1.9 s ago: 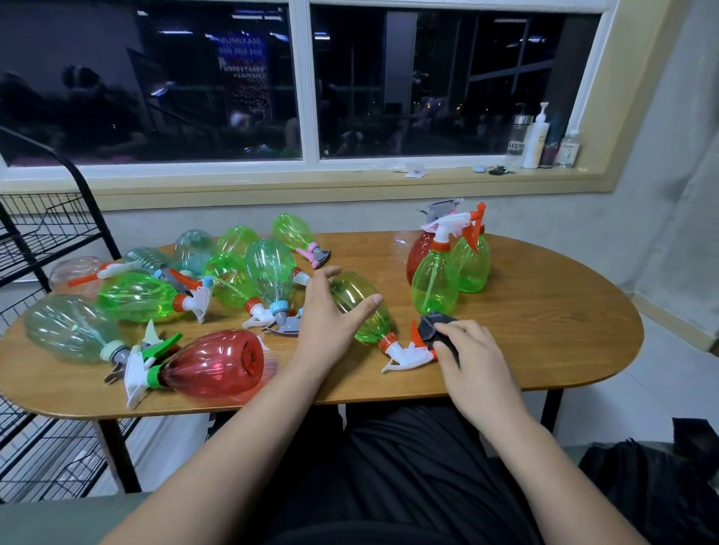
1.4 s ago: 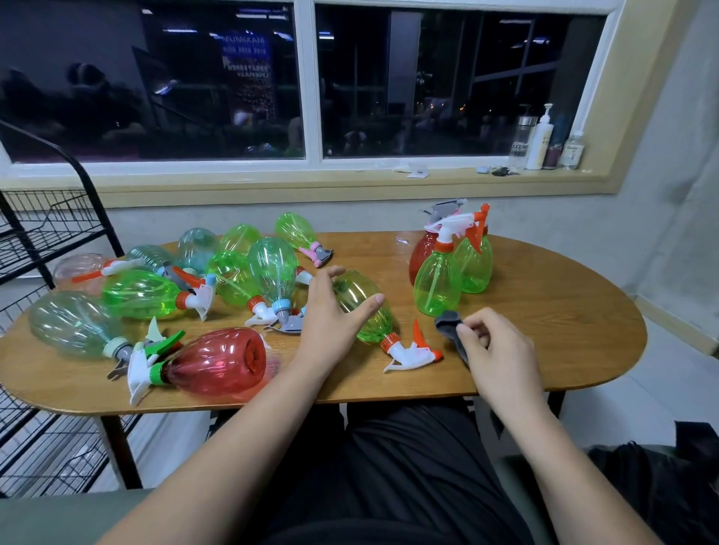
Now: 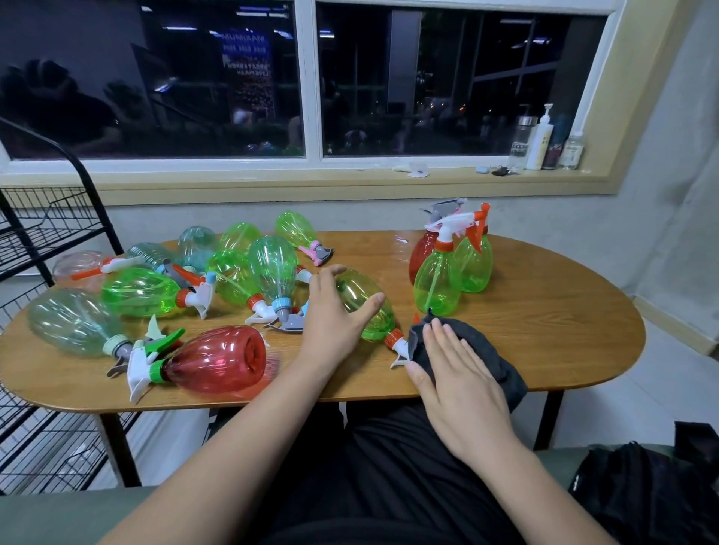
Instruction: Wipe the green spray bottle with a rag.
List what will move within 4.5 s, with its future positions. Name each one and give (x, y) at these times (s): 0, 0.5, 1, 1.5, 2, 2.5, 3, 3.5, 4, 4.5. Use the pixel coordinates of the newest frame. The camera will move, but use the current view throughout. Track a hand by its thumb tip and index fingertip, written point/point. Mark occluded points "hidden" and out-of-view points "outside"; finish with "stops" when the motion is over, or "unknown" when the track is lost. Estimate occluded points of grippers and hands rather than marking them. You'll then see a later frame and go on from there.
green spray bottle with white and orange trigger: (368, 309) (369, 308) (369, 309) (371, 308) (380, 318) (378, 315) (379, 301) (390, 311) stops
dark grey rag: (474, 354) (441, 358) (471, 353) (492, 352) (486, 349) (482, 346) (479, 342) (457, 335) (414, 341) (419, 331)
left hand: (380, 295)/(346, 268) (381, 294)/(347, 269) (381, 294)/(346, 268) (385, 295)/(353, 265) (376, 343)/(396, 305) (379, 335)/(396, 311) (391, 311)/(384, 289) (391, 283)/(390, 276) (396, 282)/(394, 278) (398, 282)/(393, 281)
right hand: (412, 361)/(431, 317) (378, 395)/(380, 350) (424, 370)/(424, 331) (445, 349)/(451, 327) (452, 361)/(455, 347) (431, 364)/(452, 347) (450, 360)/(453, 366) (474, 279)/(469, 270) (415, 291)/(420, 258) (421, 279)/(435, 247)

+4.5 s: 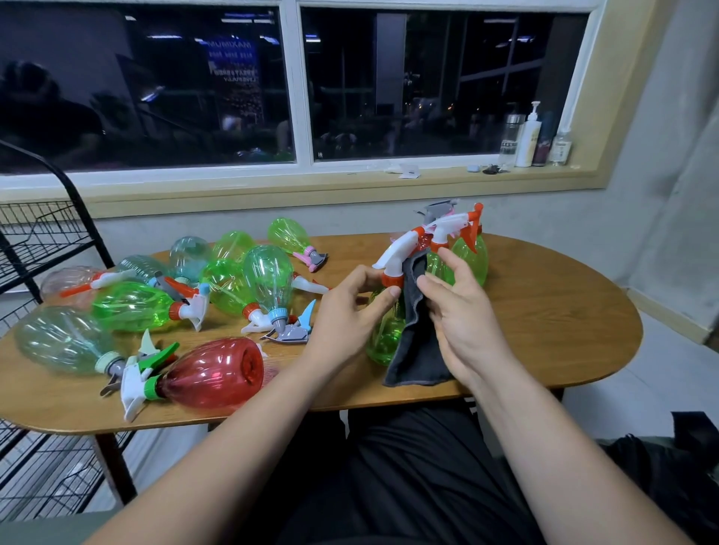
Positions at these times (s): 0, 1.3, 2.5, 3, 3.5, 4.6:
dark grey rag: (418, 335) (431, 321) (436, 312) (424, 290) (412, 246) (404, 245)
left hand: (394, 287)/(389, 285) (394, 287)/(391, 284) (395, 286)/(392, 281) (394, 285)/(391, 282) (381, 295)/(382, 289) (388, 300)/(396, 291)
right hand: (418, 282)/(430, 249) (441, 271)/(439, 245) (458, 264)/(452, 239) (414, 231)/(406, 209) (375, 275)/(361, 262) (389, 282)/(374, 258)

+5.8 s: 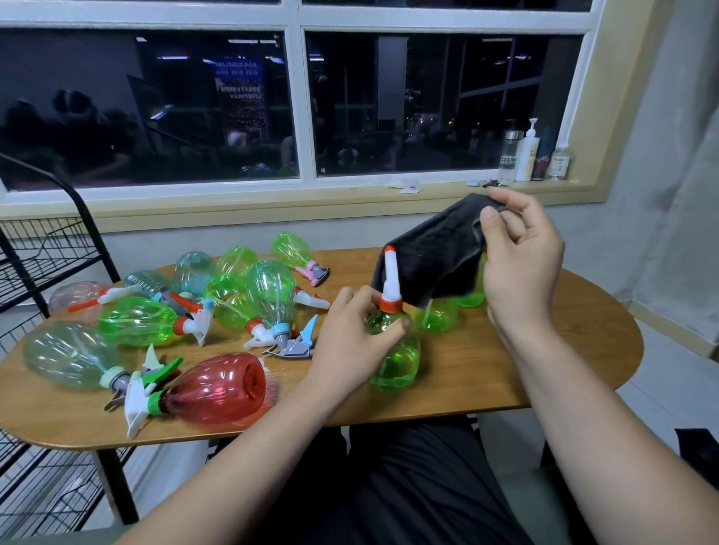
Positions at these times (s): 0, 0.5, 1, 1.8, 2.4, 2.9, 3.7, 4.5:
green spray bottle with white and orange trigger: (394, 340) (381, 335) (382, 338) (389, 335) (388, 334) (386, 333) stops
dark grey rag: (438, 254) (432, 322) (452, 345) (420, 295) (412, 323) (405, 319) (453, 350) (417, 354)
left hand: (407, 322)/(388, 313) (372, 310)/(379, 295) (380, 307)/(380, 290) (385, 308)/(381, 295) (382, 310)/(375, 290) (381, 315)/(373, 292) (373, 316)/(370, 289) (393, 322)/(370, 293)
right hand: (491, 212)/(490, 195) (437, 269)/(439, 242) (392, 318)/(413, 265) (413, 311)/(462, 262) (418, 322)/(424, 292) (407, 312)/(402, 305) (399, 305)/(392, 307) (414, 329)/(422, 360)

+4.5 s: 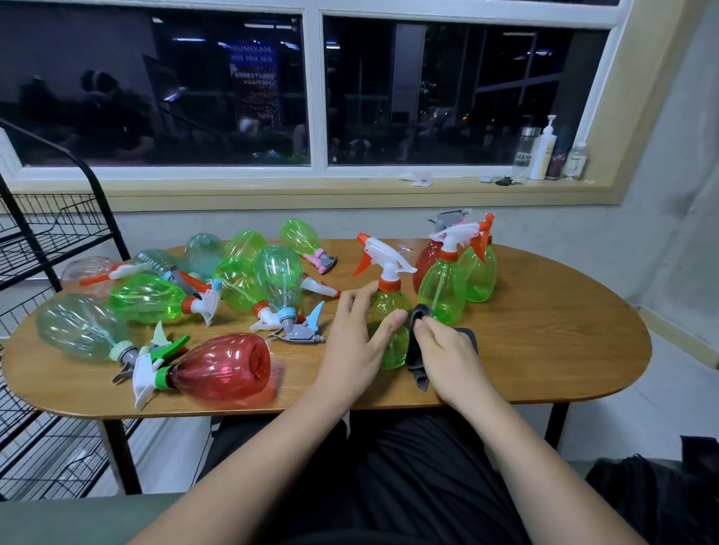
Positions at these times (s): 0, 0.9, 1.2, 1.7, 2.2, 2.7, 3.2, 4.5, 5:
dark grey rag: (422, 344) (457, 348) (461, 345) (454, 346) stops
left hand: (401, 311)/(378, 282) (392, 309)/(381, 278) (386, 308)/(382, 278) (397, 322)/(377, 277) (384, 317)/(369, 278) (392, 315)/(374, 276) (387, 314)/(371, 278) (389, 313)/(370, 275) (396, 319)/(376, 281)
right hand: (420, 319)/(427, 351) (417, 287)/(403, 282) (406, 298)/(392, 301) (405, 283)/(390, 290) (399, 295)/(387, 312) (400, 297)/(392, 306) (398, 299)/(389, 314) (390, 301)/(390, 323) (394, 304)/(389, 282)

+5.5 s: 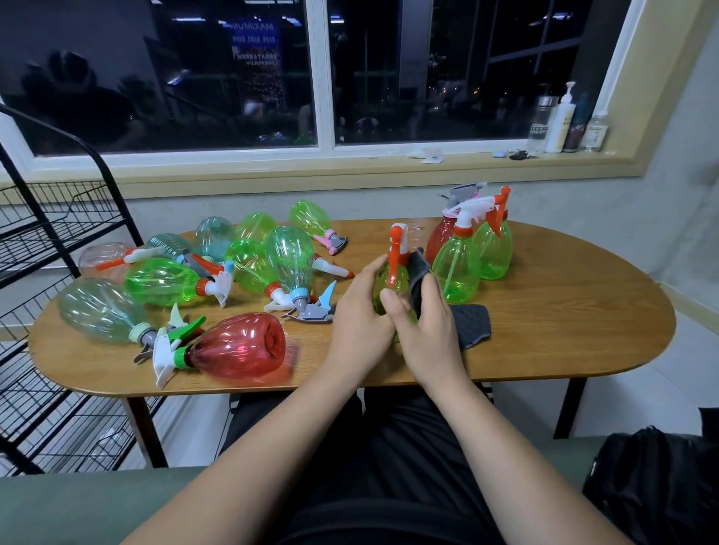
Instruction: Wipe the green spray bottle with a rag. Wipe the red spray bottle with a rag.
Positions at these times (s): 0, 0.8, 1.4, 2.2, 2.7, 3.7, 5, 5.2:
green spray bottle with white and orange trigger: (394, 289) (396, 291) (396, 263) (400, 245) (406, 235) (408, 245) (416, 239) (416, 239)
dark grey rag: (465, 321) (467, 322) (472, 319) (425, 314) (424, 308) (418, 301) (404, 299) (400, 298)
left hand: (402, 300)/(389, 258) (421, 303)/(386, 257) (419, 277)/(376, 248) (428, 249)/(377, 223) (427, 244)/(395, 212) (408, 248)/(385, 234) (289, 326)/(272, 284) (265, 367)/(260, 296)
right hand: (387, 289)/(400, 277) (414, 278)/(411, 270) (447, 266)/(412, 266) (448, 264)/(410, 270) (451, 276)/(432, 279) (454, 271)/(422, 274) (424, 268)/(400, 269) (429, 277)/(398, 270)

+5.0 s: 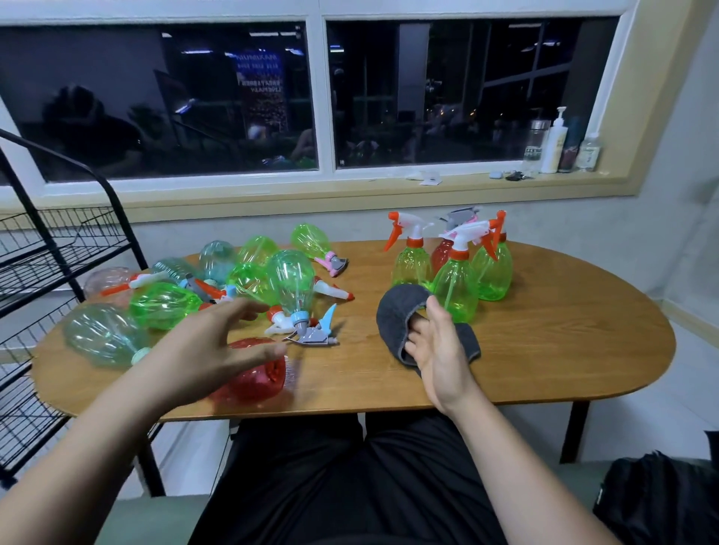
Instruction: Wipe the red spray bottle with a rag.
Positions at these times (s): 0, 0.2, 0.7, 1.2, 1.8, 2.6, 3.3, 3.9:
dark grey rag: (402, 323) (399, 322) (400, 320) (402, 319) (422, 330) (421, 331) (423, 329) (426, 311)
red spray bottle with white and green trigger: (242, 374) (239, 369) (249, 352) (335, 320) (346, 335) (306, 351) (349, 327) (371, 328)
left hand: (289, 353)/(273, 309) (265, 394)/(261, 321) (266, 408)/(253, 328) (355, 359)/(344, 295) (363, 378)/(354, 294) (270, 381)/(268, 346) (322, 303)/(300, 239) (389, 345)/(361, 294)
right hand: (422, 293)/(399, 293) (426, 301)/(397, 294) (424, 303)/(399, 292) (425, 302)/(402, 294) (391, 314)/(380, 311) (376, 320)/(373, 315) (389, 324)/(388, 338) (395, 308)/(392, 314)

